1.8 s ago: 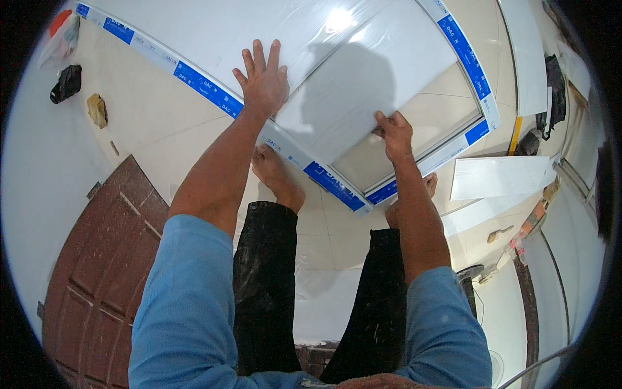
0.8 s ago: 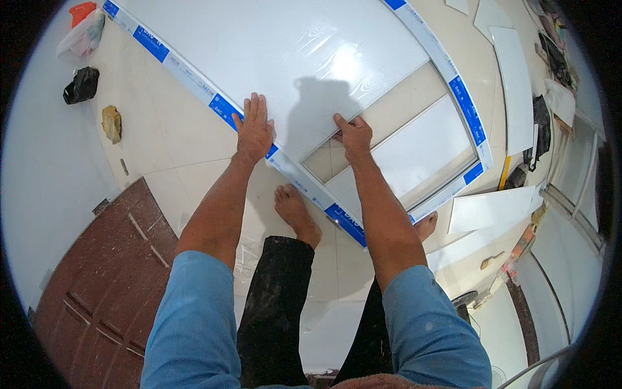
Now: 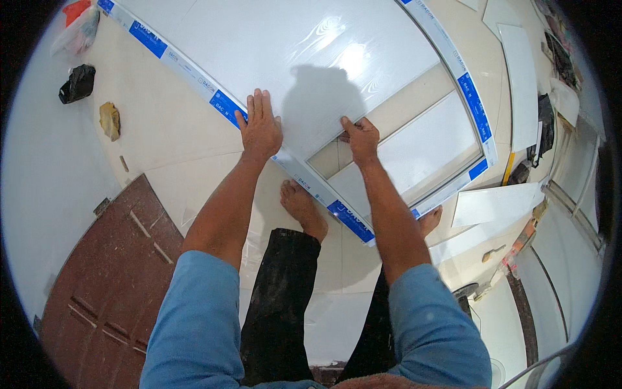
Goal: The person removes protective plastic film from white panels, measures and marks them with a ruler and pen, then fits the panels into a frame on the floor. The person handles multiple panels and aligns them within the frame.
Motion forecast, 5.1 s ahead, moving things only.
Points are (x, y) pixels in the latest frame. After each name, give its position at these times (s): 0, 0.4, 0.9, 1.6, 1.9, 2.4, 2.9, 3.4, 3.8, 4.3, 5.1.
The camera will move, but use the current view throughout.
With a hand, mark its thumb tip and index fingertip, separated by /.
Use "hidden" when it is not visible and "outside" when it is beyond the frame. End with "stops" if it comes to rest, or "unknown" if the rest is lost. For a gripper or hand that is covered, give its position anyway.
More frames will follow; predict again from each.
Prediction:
aluminium frame with blue tape: (231, 110) (231, 110) (231, 110) (231, 110) (231, 110) (231, 110) (208, 72) (195, 71) (192, 73) (208, 86) (208, 86)
narrow white panel: (345, 92) (344, 91) (349, 86) (354, 88) (349, 79) (359, 83) (356, 85) (340, 71) (340, 71) (345, 65) (368, 88)
left hand: (277, 118)/(266, 91) (276, 122)/(266, 93) (201, 144)/(194, 119) (202, 49)/(197, 21) (198, 44)/(194, 17) (197, 50)/(189, 19) (197, 78)/(200, 58) (201, 85)/(199, 68) (199, 75)/(199, 58) (201, 32)/(186, 4) (194, 25)/(183, 2)
right hand: (345, 115)/(347, 121) (347, 115)/(354, 127) (352, 93)/(353, 112) (374, 112)/(371, 134) (370, 104)/(376, 128) (373, 109)/(380, 132) (375, 108)/(386, 131) outside/(406, 6) (397, 11)/(413, 19) (368, 94)/(381, 122) (382, 108)/(371, 129)

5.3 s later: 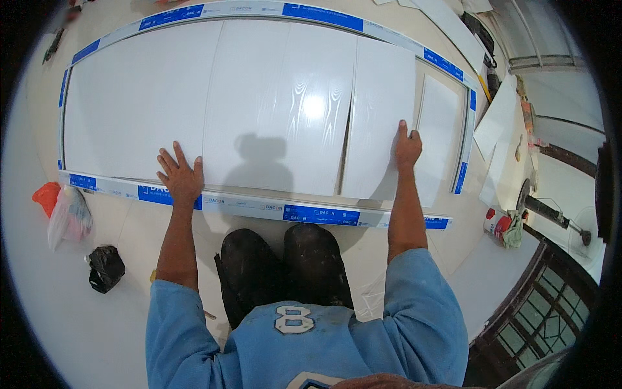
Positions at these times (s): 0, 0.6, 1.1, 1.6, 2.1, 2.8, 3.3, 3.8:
narrow white panel: (381, 122) (406, 132) (412, 137) (412, 137) (412, 137) hidden hidden hidden
wide white double panel: (280, 112) (280, 112) (286, 111) (292, 112) (289, 112) (334, 116) (288, 107) (288, 107)
left hand: (200, 159)/(175, 143) (202, 159)/(175, 142) (240, 153)/(218, 134) (249, 143)/(225, 125) (241, 148)/(220, 128) (208, 156)/(185, 138) (168, 161)/(145, 152) (168, 165)/(146, 153)
right hand: (403, 123)/(406, 140) (422, 135)/(424, 148) (343, 149)/(358, 154) (339, 132)/(358, 142) (355, 130)/(361, 148) (378, 125)/(395, 121) (216, 140)/(235, 141) (217, 129)/(239, 128)

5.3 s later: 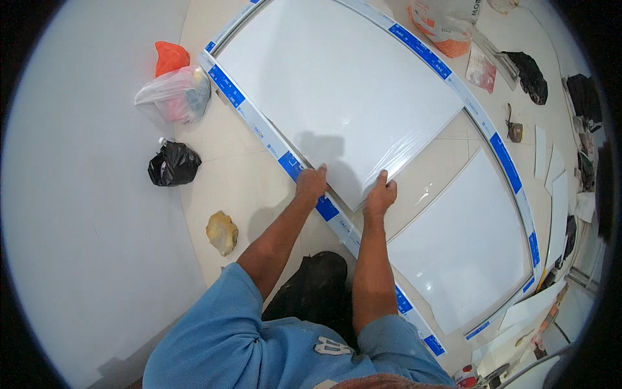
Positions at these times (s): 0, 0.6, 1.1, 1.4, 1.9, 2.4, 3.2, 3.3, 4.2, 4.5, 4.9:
narrow white panel: (379, 141) (397, 136) (402, 139) (398, 147) (416, 161) (426, 182) (451, 230) (452, 232) (472, 227) stops
wide white double panel: (311, 92) (325, 83) (326, 79) (330, 96) (351, 120) (363, 134) (359, 136) (359, 136) (374, 126) stops
narrow white panel: (248, 49) (267, 33) (267, 31) (260, 42) (278, 64) (290, 80) (283, 84) (283, 84) (298, 66) (299, 58) (298, 61)
left hand: (324, 165)/(327, 174) (305, 154)/(305, 157) (300, 155)/(303, 158) (286, 131)/(289, 135) (280, 108)/(274, 100) (287, 90)/(281, 73) (284, 86)/(274, 70) (282, 88)/(269, 72) (323, 103)/(307, 84) (319, 98)/(305, 80) (317, 100)/(303, 82)
right hand: (379, 171)/(382, 178) (381, 170)/(387, 177) (378, 174)/(385, 179) (389, 177)/(393, 184) (412, 211)/(410, 217) (430, 230)/(427, 237) (453, 271)/(449, 273) (454, 273)/(450, 275) (386, 172)/(384, 187) (388, 172)/(387, 186) (385, 178)/(384, 193)

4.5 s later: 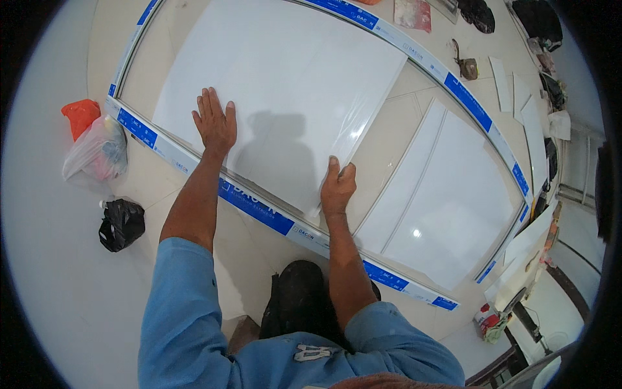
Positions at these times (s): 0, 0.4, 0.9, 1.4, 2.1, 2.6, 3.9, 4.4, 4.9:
wide white double panel: (301, 107) (303, 110) (317, 113) (349, 121) (403, 173) (442, 264) (446, 283) (441, 273) (447, 266)
narrow white panel: (199, 68) (199, 71) (210, 70) (238, 81) (264, 124) (361, 170) (300, 149) (322, 186) (322, 186)
left hand: (230, 104)/(211, 90) (229, 107)/(209, 93) (225, 76)/(215, 58) (211, 68)/(194, 67) (233, 86)/(223, 97) (320, 214)/(324, 208) (264, 204)/(274, 203) (353, 201)/(350, 183) (397, 78)/(378, 60)
right hand: (332, 160)/(337, 175) (331, 167)/(335, 183) (349, 157)/(355, 165) (385, 164)/(389, 177) (487, 216)/(481, 222) (474, 297)/(470, 308) (453, 298)/(452, 293) (443, 295)/(442, 292) (449, 298)/(440, 303)

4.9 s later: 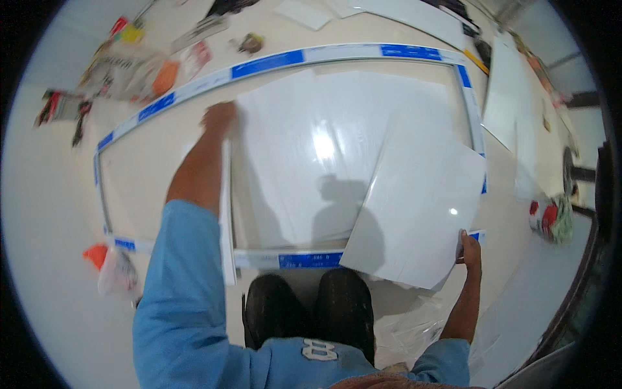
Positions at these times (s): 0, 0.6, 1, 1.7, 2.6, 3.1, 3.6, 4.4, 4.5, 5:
wide white double panel: (418, 204) (470, 181) stops
glossy white panel: (413, 17) (413, 17) (425, 18) (446, 59) (393, 247) (408, 218) (409, 205) stops
left hand: (226, 104)/(210, 106) (187, 112)/(170, 120) (202, 109)/(182, 116) (200, 106)/(184, 115) (372, 141)/(358, 138) (343, 235)/(337, 229) (358, 256)/(361, 255) (352, 256)/(355, 258) (352, 254)/(356, 256) (371, 252)/(365, 248)
right hand: (463, 232)/(459, 244) (388, 23)/(381, 27) (403, 17)/(404, 22) (469, 99)/(465, 105) (420, 245)/(417, 239) (429, 213)/(434, 216) (429, 215)/(430, 217) (420, 131)/(426, 119) (415, 129)/(421, 118) (427, 148)/(446, 140)

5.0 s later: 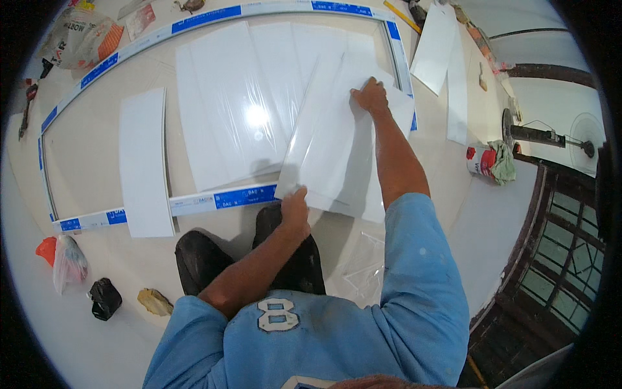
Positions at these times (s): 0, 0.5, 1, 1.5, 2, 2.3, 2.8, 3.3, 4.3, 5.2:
wide white double panel: (398, 112) (398, 112) (398, 112) (398, 112) (398, 112) (398, 112) (398, 112) (398, 112) (398, 112) (353, 162)
glossy white panel: (335, 136) (335, 130) (346, 157) (344, 220) (355, 157) (412, 173) (388, 231) (387, 243) (301, 200) (228, 199)
clear plastic film: hidden hidden (346, 153) (332, 214) (351, 235) (405, 321) (430, 167) (417, 189) (347, 261) (365, 274)
left hand: (304, 186)/(298, 186) (318, 159)/(297, 154) (223, 96)/(244, 79) (173, 190)/(169, 181) (393, 295)/(389, 282) (424, 353)/(427, 346) (395, 229)/(367, 191) (381, 245)/(375, 213) (254, 171)/(236, 166) (188, 176)/(185, 185)
right hand: (352, 89)/(372, 83) (363, 133)/(375, 145) (406, 160)/(416, 178) (416, 202)/(425, 216) (415, 199)/(419, 211) (439, 215)/(428, 221) (415, 236)/(417, 223) (447, 178)/(488, 161) (383, 277)/(380, 274) (377, 187)/(380, 188)

